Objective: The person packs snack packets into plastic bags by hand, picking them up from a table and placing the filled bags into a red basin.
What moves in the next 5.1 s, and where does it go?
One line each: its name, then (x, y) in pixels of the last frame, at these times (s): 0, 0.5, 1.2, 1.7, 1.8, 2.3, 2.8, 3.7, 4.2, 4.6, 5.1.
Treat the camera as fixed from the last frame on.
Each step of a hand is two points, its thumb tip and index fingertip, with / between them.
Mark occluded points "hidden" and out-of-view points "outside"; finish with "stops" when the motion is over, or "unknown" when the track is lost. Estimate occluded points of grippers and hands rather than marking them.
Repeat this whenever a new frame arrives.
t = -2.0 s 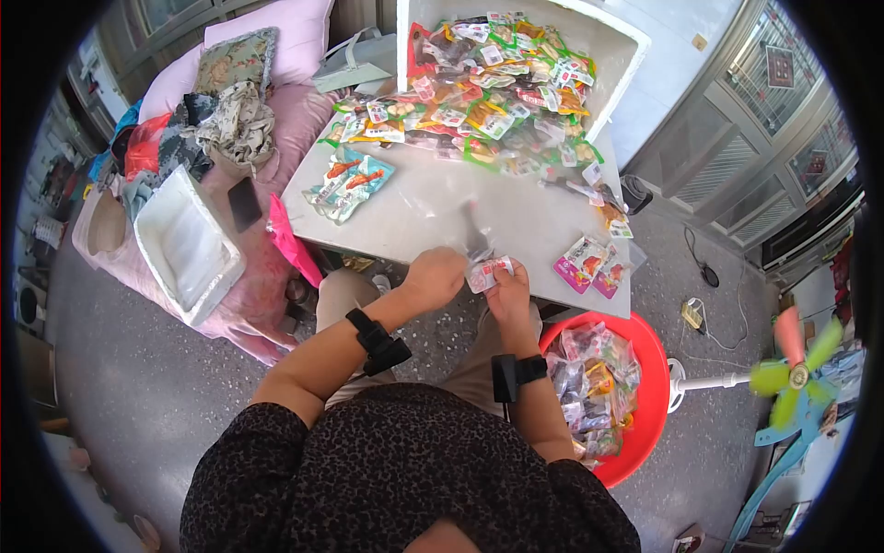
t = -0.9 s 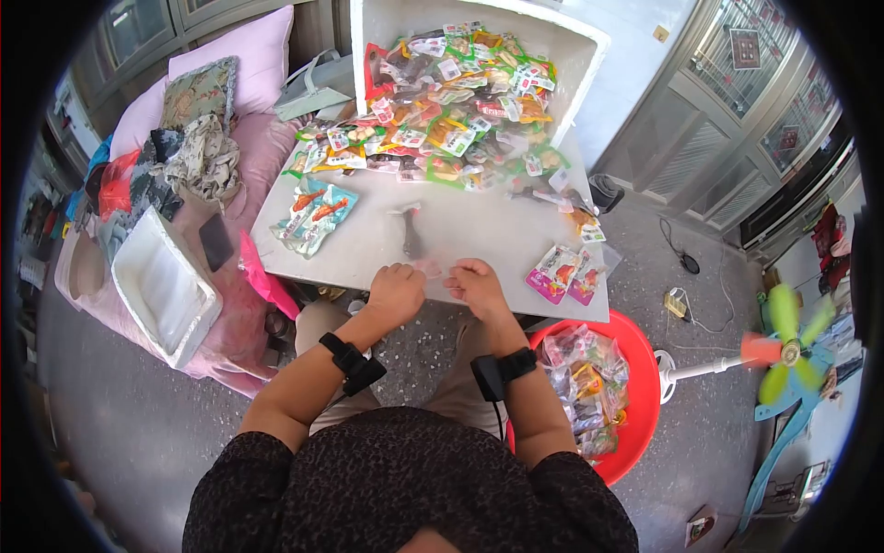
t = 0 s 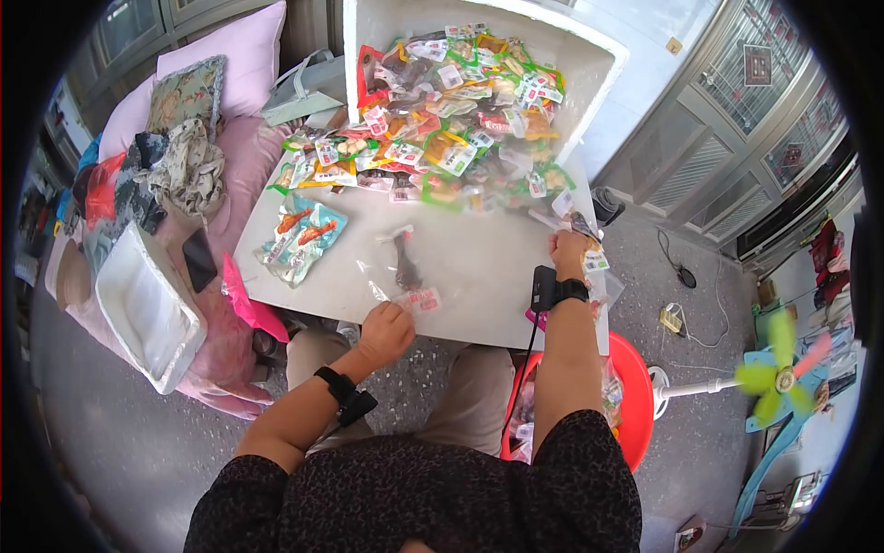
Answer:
clear plastic bag: (398, 271) (397, 276) (399, 282) (406, 289) (407, 290) (402, 292) (394, 295) (400, 278) (399, 280) (395, 289) (394, 293)
clear packet of dark snack: (407, 267) (405, 271) (406, 279) (411, 286) (411, 287) (406, 285) (405, 288) (409, 272) (408, 273) (404, 283) (401, 285)
clear packet of dark snack: (581, 227) (477, 274) (507, 324) (474, 344) (464, 340) (437, 321) (395, 306) (394, 283) (391, 286) (382, 298) (379, 305)
clear packet of dark snack: hidden hidden hidden hidden hidden hidden hidden (561, 208) (540, 221) (532, 261) (506, 349)
left hand: (410, 326)/(407, 324) (413, 325)/(408, 320) (427, 317)/(430, 304) (441, 333)/(443, 318) (443, 336)/(444, 325) (431, 339)/(428, 335) (431, 341)/(431, 335) (426, 335)/(426, 328) stops
right hand: (558, 233)/(560, 228) (507, 290)/(507, 282) (537, 357)/(531, 333) (495, 361)/(488, 340) (481, 352)/(473, 334) (465, 330)/(462, 329) (433, 327)/(427, 331) (556, 208)/(578, 210) (531, 227)/(538, 220) (546, 261)/(543, 256) (539, 363)/(531, 351)

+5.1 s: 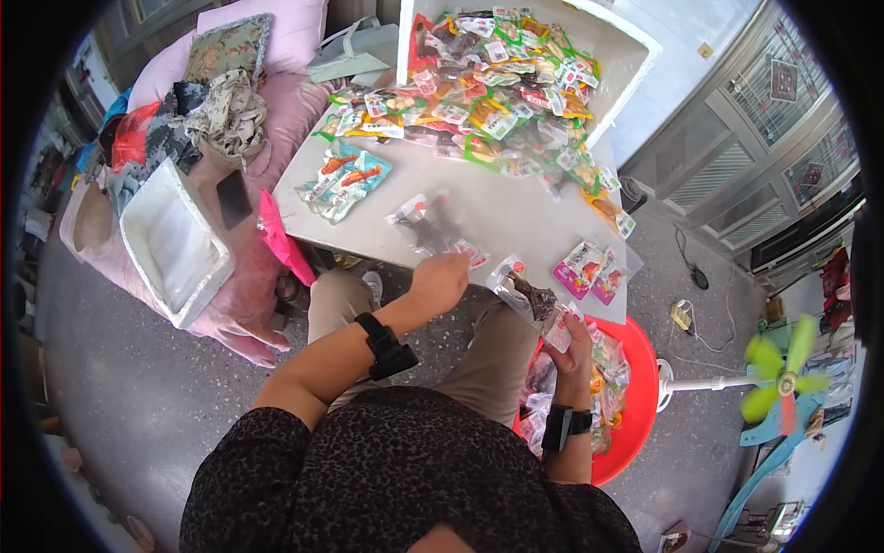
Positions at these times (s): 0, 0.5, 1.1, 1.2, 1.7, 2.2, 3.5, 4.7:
clear plastic bag: (437, 231) (434, 232) (439, 235) (436, 232) (432, 234) (441, 234) (460, 272) (466, 283)
clear packet of dark snack: (533, 300) (494, 274) (455, 238) (450, 236) hidden hidden hidden hidden
left hand: (463, 272)/(463, 265) (461, 283)/(462, 276) (469, 288)/(470, 281) (466, 287)/(468, 280) (454, 297)/(462, 281) (443, 263)/(446, 257) (429, 255)/(428, 236) (473, 253)/(467, 251)
right hand: (564, 316)/(557, 305) (518, 291)/(512, 281) (472, 263)/(468, 258) (468, 264)/(464, 255) (484, 268)/(480, 270) (495, 264)/(516, 237) (484, 238)/(486, 239) (505, 265)/(508, 257)

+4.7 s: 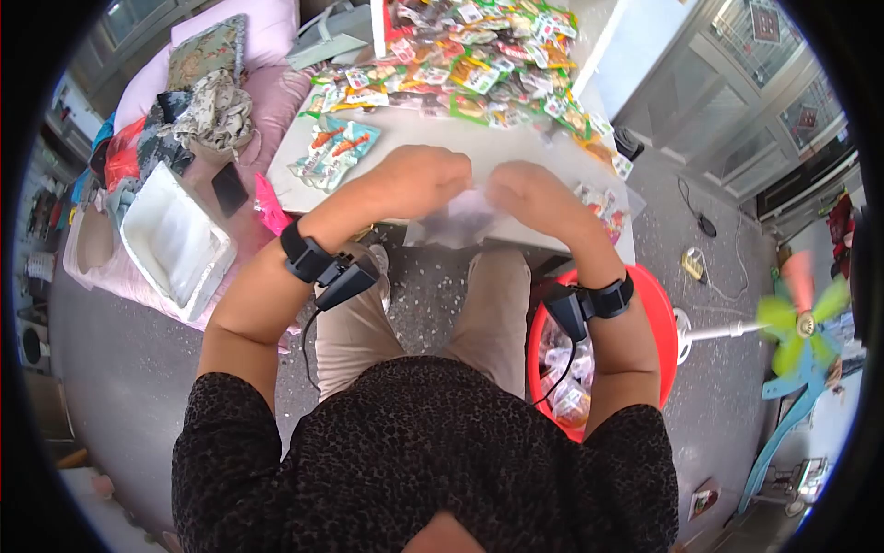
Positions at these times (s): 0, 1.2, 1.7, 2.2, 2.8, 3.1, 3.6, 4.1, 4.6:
clear plastic bag: (460, 217) (629, 392) (602, 378) hidden hidden hidden hidden hidden hidden
clear plastic bag: hidden hidden hidden hidden (169, 240) (172, 245) (242, 213) (397, 256) (394, 221)
left hand: (461, 185)/(456, 186) (365, 259)/(366, 253) (368, 257)/(369, 251) (346, 254)/(345, 246) (193, 247)/(183, 241) (187, 251)/(187, 256) (242, 206)/(249, 215) (334, 185)/(345, 194) (355, 185)/(346, 176)
right hand: (496, 194)/(499, 188) (652, 396)/(651, 400) (578, 366)/(577, 368) (517, 278)/(519, 270) (483, 276)/(485, 264) (484, 276)/(485, 266) (465, 261)/(470, 250) (450, 250)/(434, 240) (447, 207)/(446, 213)

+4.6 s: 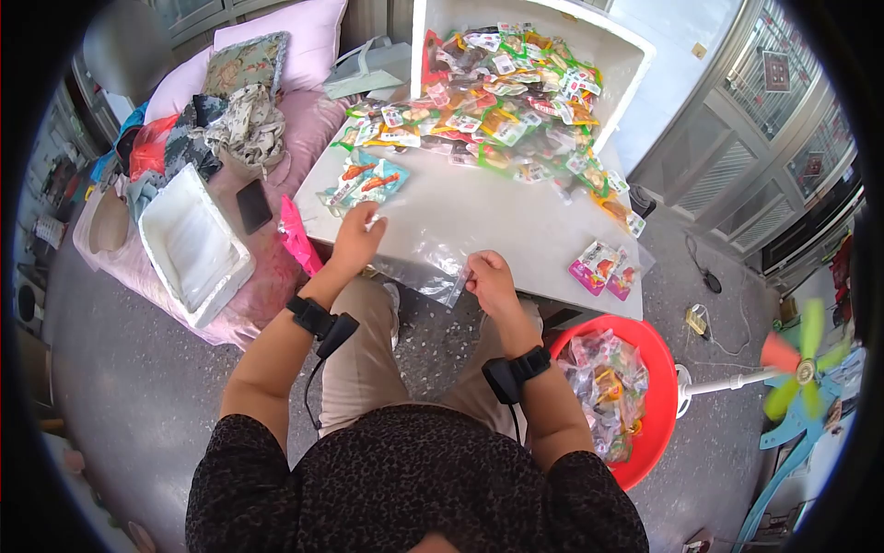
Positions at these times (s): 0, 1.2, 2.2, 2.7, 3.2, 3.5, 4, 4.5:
clear plastic bag: (420, 263) (435, 236) (451, 227) (446, 200) (438, 208) (437, 207) (438, 208) (429, 219)
orange snack packet: (620, 213) (620, 213) (620, 213) (620, 213) (620, 213) (615, 209) (615, 217) (531, 246)
left hand: (385, 222)/(377, 212) (463, 263)/(453, 265) (461, 253)/(457, 249) (443, 233)/(447, 227) (443, 246)/(446, 238) (444, 245)/(445, 239) (447, 243)/(443, 240) (463, 245)/(458, 245)
right hand: (471, 255)/(469, 260) (466, 247)/(462, 252) (475, 237)/(470, 240) (514, 198)/(512, 196) (642, 225)/(652, 224) (631, 217)/(636, 220) (629, 228)/(632, 221) (563, 250)/(558, 241)

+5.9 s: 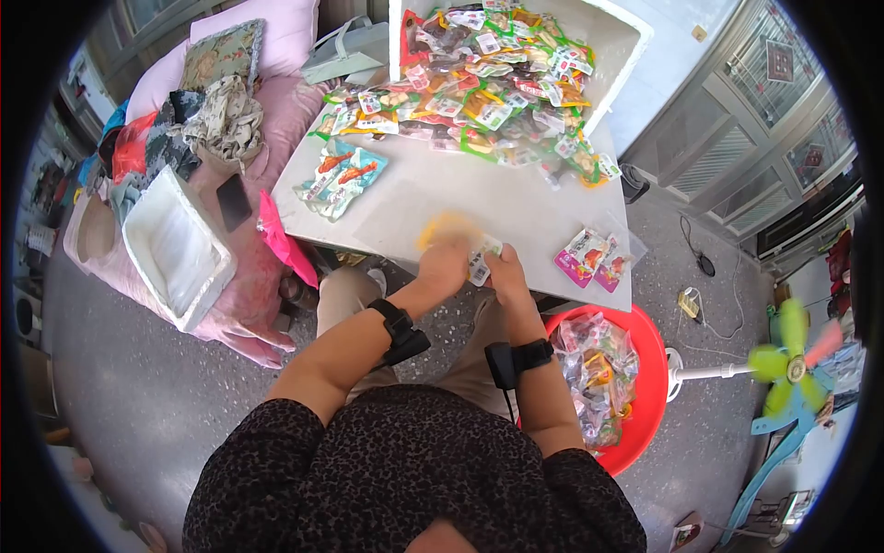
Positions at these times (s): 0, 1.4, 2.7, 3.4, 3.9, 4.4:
clear plastic bag: (439, 228) (419, 210) (417, 216) (412, 217) (417, 219) (417, 230)
orange snack packet: (460, 246) (434, 197) (424, 211) (419, 212) (414, 219) (410, 232)
orange snack packet: hidden hidden hidden (515, 195) (539, 214) (501, 247)
green snack packet: (580, 156) (580, 156) (480, 205) (478, 230) stops
clear packet of dark snack: (551, 169) (551, 169) (455, 181) stops
left hand: (463, 257)/(462, 251) (443, 247)/(443, 243) (443, 247)/(439, 246) (440, 249)/(436, 245) (448, 245)/(443, 243) (450, 250)/(445, 248)
right hand: (486, 252)/(484, 250) (589, 154)/(601, 159) (494, 214)/(500, 205) (506, 182)/(509, 177) (558, 222)/(559, 206) (514, 260)/(521, 242)

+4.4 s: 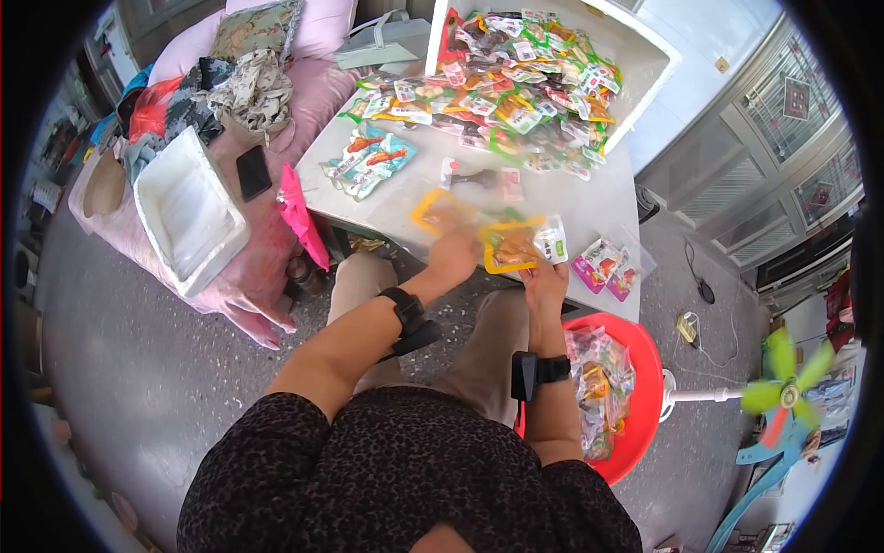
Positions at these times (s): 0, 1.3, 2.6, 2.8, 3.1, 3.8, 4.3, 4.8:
orange snack packet: (445, 214) (442, 213) (437, 208) (434, 206) (424, 205) stops
orange snack packet: (525, 243) (518, 258) (473, 248) (455, 224) (432, 225) (438, 214) stops
orange snack packet: hidden hidden hidden hidden (519, 114) (519, 114) (518, 116) (525, 169)
right hand: (536, 257)/(544, 241) (540, 273)/(544, 267) (500, 257)/(504, 242) (483, 240)/(481, 229) (495, 234)/(494, 232) (530, 128)/(530, 129) (532, 132)/(531, 130) (552, 181)/(551, 176)

